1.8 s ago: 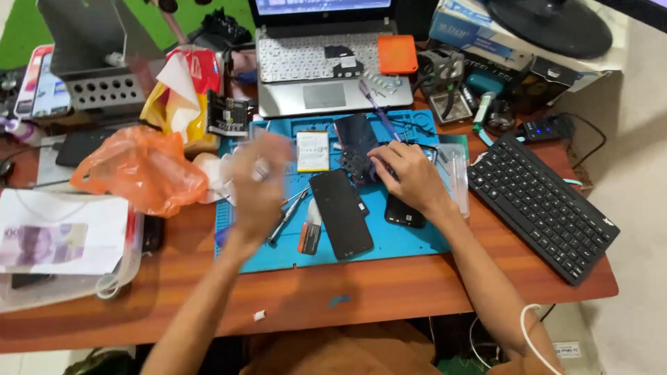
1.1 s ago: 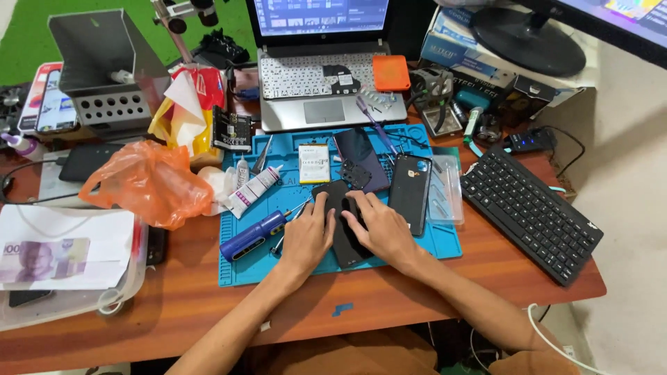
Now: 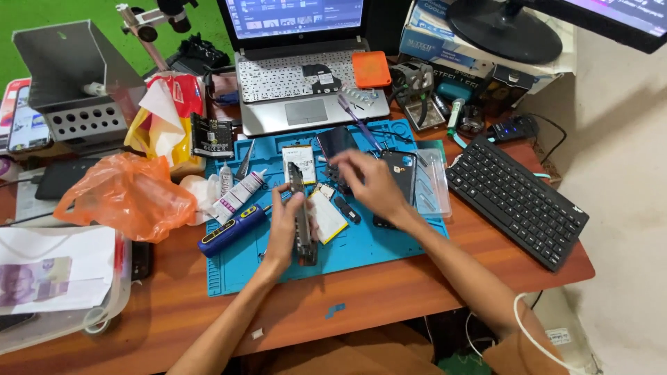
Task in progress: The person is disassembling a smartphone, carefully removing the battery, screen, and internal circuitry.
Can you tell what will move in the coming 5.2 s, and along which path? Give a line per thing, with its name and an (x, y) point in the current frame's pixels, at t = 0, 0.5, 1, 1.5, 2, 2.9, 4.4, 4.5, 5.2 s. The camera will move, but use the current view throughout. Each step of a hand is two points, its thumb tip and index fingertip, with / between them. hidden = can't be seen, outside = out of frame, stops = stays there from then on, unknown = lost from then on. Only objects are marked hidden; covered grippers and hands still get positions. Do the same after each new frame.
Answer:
left hand: (302, 193)/(299, 185) (281, 186)/(317, 197) (281, 188)/(311, 193) (280, 188)/(304, 190) (280, 186)/(309, 193) (282, 187)/(316, 197) (284, 191)/(309, 192) (284, 191)/(311, 192) (281, 185)/(317, 196)
right hand: (334, 169)/(326, 165) (297, 129)/(308, 107) (297, 135)/(300, 109) (297, 134)/(303, 105) (328, 145)/(347, 112) (293, 138)/(300, 119) (292, 134)/(304, 104) (292, 134)/(305, 105) (291, 134)/(304, 109)

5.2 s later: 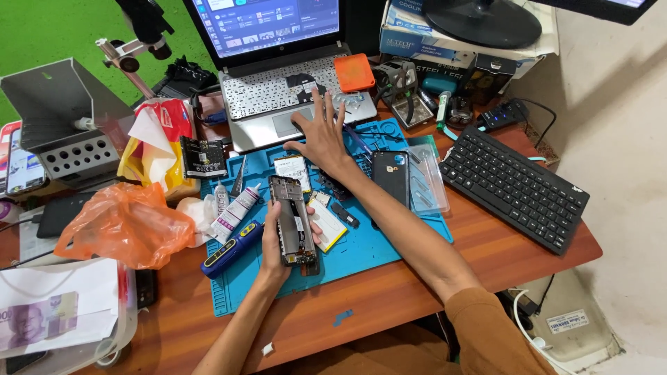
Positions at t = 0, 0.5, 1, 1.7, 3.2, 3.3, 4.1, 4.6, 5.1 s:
black smartphone screen and frame assembly: (293, 220) (291, 218) (286, 214) (285, 222) (244, 214) (244, 214) (279, 219) (300, 221) (288, 226)
flat metal pry tool with black and orange handle: (310, 267) (310, 267) (310, 267) (310, 267) (300, 249) (299, 249) (343, 213) (350, 171) (339, 190)
left hand: (275, 198)/(312, 205) (272, 202)/(313, 206) (262, 200)/(310, 204) (287, 211)/(260, 183) (219, 195)/(219, 177) (218, 195)/(219, 177) (294, 208)/(237, 174) (287, 182)/(289, 183) (267, 190)/(274, 203)
right hand: (282, 145)/(293, 120) (282, 142)/(292, 105) (346, 170)/(337, 161) (334, 184)/(328, 178) (312, 260)/(291, 265) (310, 258)/(291, 266) (319, 235)/(313, 238) (317, 178)/(316, 170) (304, 193)/(307, 187)

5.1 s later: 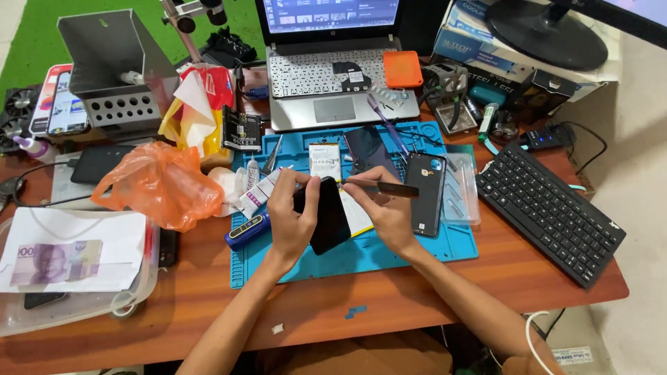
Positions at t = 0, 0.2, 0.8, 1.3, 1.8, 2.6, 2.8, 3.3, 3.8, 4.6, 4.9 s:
flat metal pry tool with black and orange handle: (386, 187) (383, 197) (397, 189) (383, 196) (383, 193) (374, 200) (373, 202) (370, 202) (375, 210) (387, 190) (379, 202)
left hand: (311, 175)/(315, 188) (315, 181)/(316, 193) (317, 187)/(318, 197) (311, 177)/(325, 180) (318, 178)/(336, 176) (320, 183)/(338, 178) (320, 181)/(338, 179) (318, 177)/(336, 181) stops
right hand: (345, 184)/(349, 179) (342, 189)/(346, 186) (354, 181)/(359, 176) (344, 187)/(349, 183) (344, 185)/(348, 181) (343, 189)/(348, 187) (345, 187)/(346, 186) (343, 185)/(345, 189) (343, 193)/(346, 197) (347, 195)/(350, 196) (345, 199)/(345, 198)

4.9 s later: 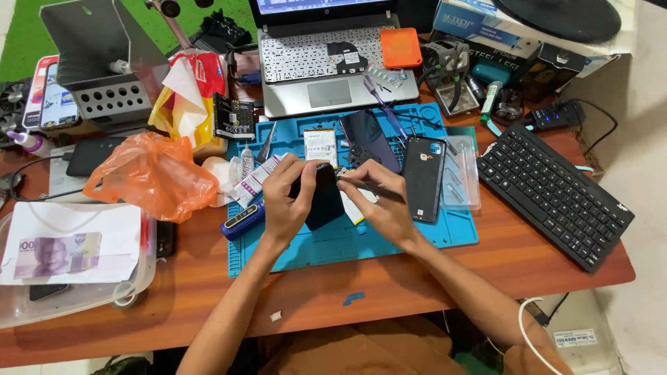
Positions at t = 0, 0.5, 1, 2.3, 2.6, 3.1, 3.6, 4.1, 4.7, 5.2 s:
left hand: (308, 161)/(330, 164) (309, 165)/(328, 165) (314, 168)/(332, 167) (316, 167)/(336, 171) (316, 166)/(335, 171) (307, 167)/(319, 166) (339, 194)/(313, 152) (339, 200)/(313, 156) (342, 202)/(317, 158) (348, 199)/(321, 157)
right hand: (338, 186)/(338, 184) (346, 176)/(347, 172) (339, 178)/(341, 174) (341, 182)/(342, 181) (341, 179)/(342, 179) (348, 188)/(343, 184) (340, 188)/(344, 188) (333, 186)/(335, 185) (336, 189)/(334, 181) (340, 183)/(338, 177)

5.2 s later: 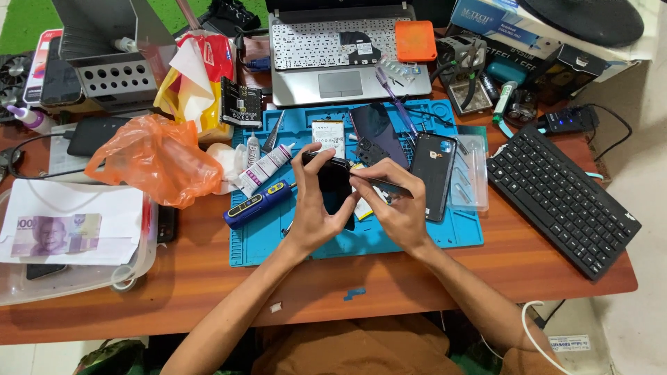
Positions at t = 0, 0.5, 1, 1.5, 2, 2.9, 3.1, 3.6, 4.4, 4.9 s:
black smartphone screen and frame assembly: (332, 184) (331, 183) (325, 182) (332, 178) (325, 208) (336, 181) (333, 177) (340, 177) (339, 183) (333, 217)
flat metal pry tool with black and orange handle: (380, 185) (380, 187) (374, 194) (383, 187) (374, 241) (390, 196) (385, 190) (387, 196) (385, 208) (379, 237)
left hand: (357, 194)/(333, 149) (359, 194)/(334, 151) (349, 185)/(333, 166) (347, 183)/(344, 151) (341, 215)/(329, 215) (363, 199)/(363, 166) (348, 194)/(350, 161) (347, 188)/(360, 160) (348, 191)/(358, 168) (359, 222)/(338, 225)
right hand: (352, 177)/(351, 170) (351, 181)/(349, 174) (346, 189)/(342, 184) (353, 181)/(357, 174) (345, 222)/(344, 223) (366, 181)/(370, 179) (362, 179)/(364, 175) (363, 187)/(366, 186) (360, 201)/(365, 201) (354, 225)/(355, 224)

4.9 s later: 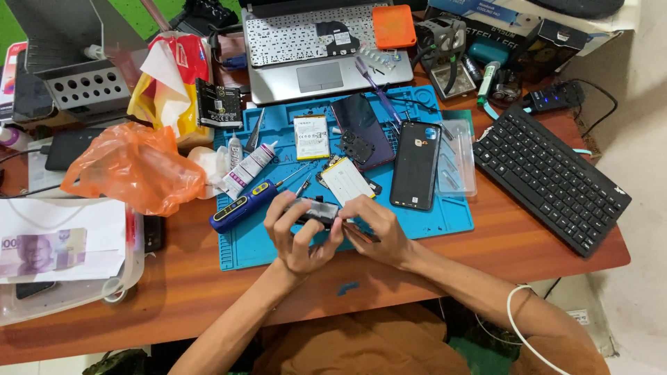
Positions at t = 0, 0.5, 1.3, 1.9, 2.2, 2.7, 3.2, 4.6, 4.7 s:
black smartphone screen and frame assembly: (316, 215) (315, 220) (314, 216) (322, 187) (322, 187) (326, 173) (333, 172) (322, 178) (324, 177)
flat metal pry tool with black and orange handle: (362, 231) (362, 237) (356, 211) (351, 189) (351, 189) (351, 189) hidden hidden hidden
left hand: (341, 218)/(321, 222) (340, 238)/(329, 242) (322, 228)/(326, 232) (325, 184)/(327, 183) (331, 191)/(336, 190) (334, 186)/(327, 171) (328, 179)/(323, 146) (304, 171)/(301, 138) (300, 169)/(297, 136)
right hand: (339, 221)/(339, 219) (339, 231)/(338, 226) (362, 199)/(366, 200) (343, 195)/(336, 165) (340, 196)/(316, 164) (323, 202)/(307, 170) (324, 209)/(318, 160) (308, 208)/(318, 159) (309, 209)/(323, 156)

